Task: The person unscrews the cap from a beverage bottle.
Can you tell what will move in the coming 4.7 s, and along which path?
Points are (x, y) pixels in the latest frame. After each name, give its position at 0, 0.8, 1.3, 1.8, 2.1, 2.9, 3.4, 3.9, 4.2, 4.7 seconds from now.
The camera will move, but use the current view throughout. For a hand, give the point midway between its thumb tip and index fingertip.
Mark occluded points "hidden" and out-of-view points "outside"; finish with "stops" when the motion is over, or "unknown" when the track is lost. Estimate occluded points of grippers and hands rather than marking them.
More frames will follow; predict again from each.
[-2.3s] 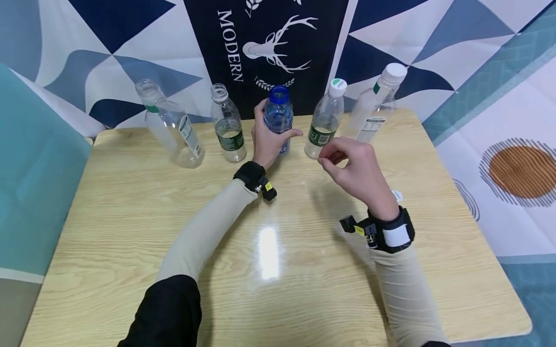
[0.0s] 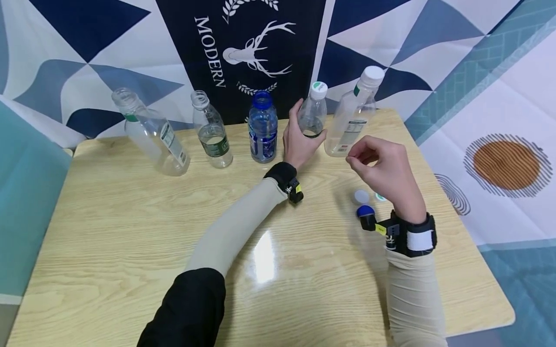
small clear bottle with green label: (310, 120) (283, 168) (252, 191) (246, 192) (244, 192) (241, 190) (244, 191) stops
white cap with green logo: (319, 90) (314, 142) (286, 172) (286, 174) (283, 174) (279, 169) stops
left hand: (324, 115) (299, 168) (269, 188) (262, 185) (265, 190) (259, 186) (263, 190) (264, 192) stops
right hand: (359, 159) (341, 147) (300, 160) (304, 170) (300, 171) (299, 169) (304, 167) (300, 170) (305, 169) (299, 171)

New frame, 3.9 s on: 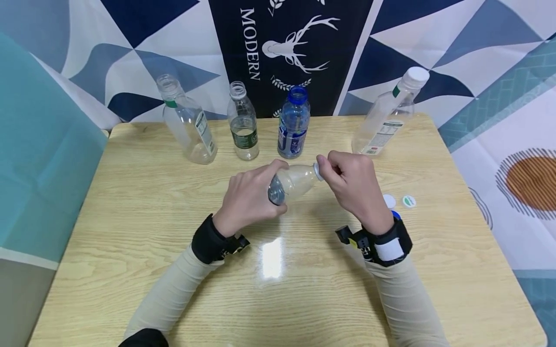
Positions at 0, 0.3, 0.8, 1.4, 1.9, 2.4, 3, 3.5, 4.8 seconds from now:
small clear bottle with green label: (276, 187) (277, 187) (277, 189) (274, 185) (274, 185) (274, 185) (275, 182) (280, 184) (267, 169)
white cap with green logo: (321, 171) (324, 171) (321, 171) (321, 167) (322, 163) (321, 163) (366, 166) (418, 212) hidden
left hand: (295, 188) (295, 187) (297, 190) (292, 185) (291, 184) (291, 182) (292, 182) (294, 183) (288, 164)
right hand: (337, 170) (342, 169) (336, 171) (329, 161) (330, 163) (330, 157) (377, 171) (426, 216) (361, 169)

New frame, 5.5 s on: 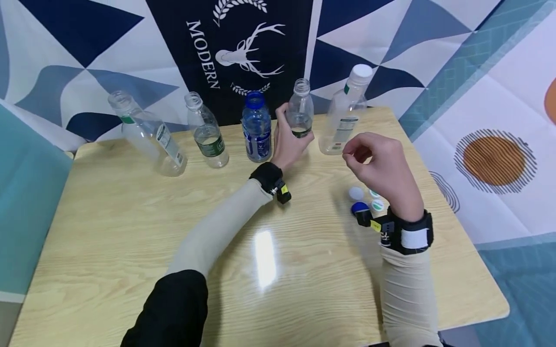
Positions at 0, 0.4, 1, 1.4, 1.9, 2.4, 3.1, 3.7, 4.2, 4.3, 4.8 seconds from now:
large clear bottle with white label: (343, 115) (343, 115) (343, 115) (343, 115) (343, 115) (343, 115) (345, 145) (253, 182) (243, 184) (242, 185) (242, 188)
plain white cap: (361, 73) (361, 73) (361, 73) (361, 73) (361, 73) (361, 73) (373, 106) (294, 157) (284, 165) (283, 166) (281, 168)
left hand: (310, 117) (311, 119) (296, 169) (247, 170) (330, 157) (356, 113) (350, 144) (265, 182) (255, 182) (255, 184) (254, 187)
right hand: (355, 156) (355, 155) (333, 165) (312, 179) (382, 157) (406, 153) (403, 133) (308, 157) (305, 160) (304, 162) (299, 166)

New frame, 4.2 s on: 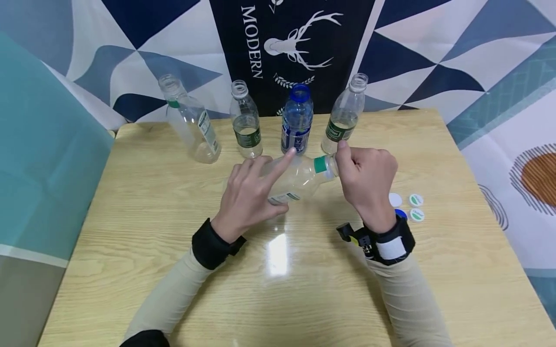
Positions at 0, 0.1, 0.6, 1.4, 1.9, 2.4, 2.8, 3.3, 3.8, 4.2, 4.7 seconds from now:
plain white cap: (340, 166) (339, 167) (340, 170) (337, 159) (338, 162) (338, 157) (335, 156) (357, 152) (432, 206) (412, 232) hidden
right hand: (358, 161) (357, 164) (354, 167) (343, 159) (349, 154) (346, 153) (346, 151) (365, 153) (436, 209) (420, 244) (401, 219)

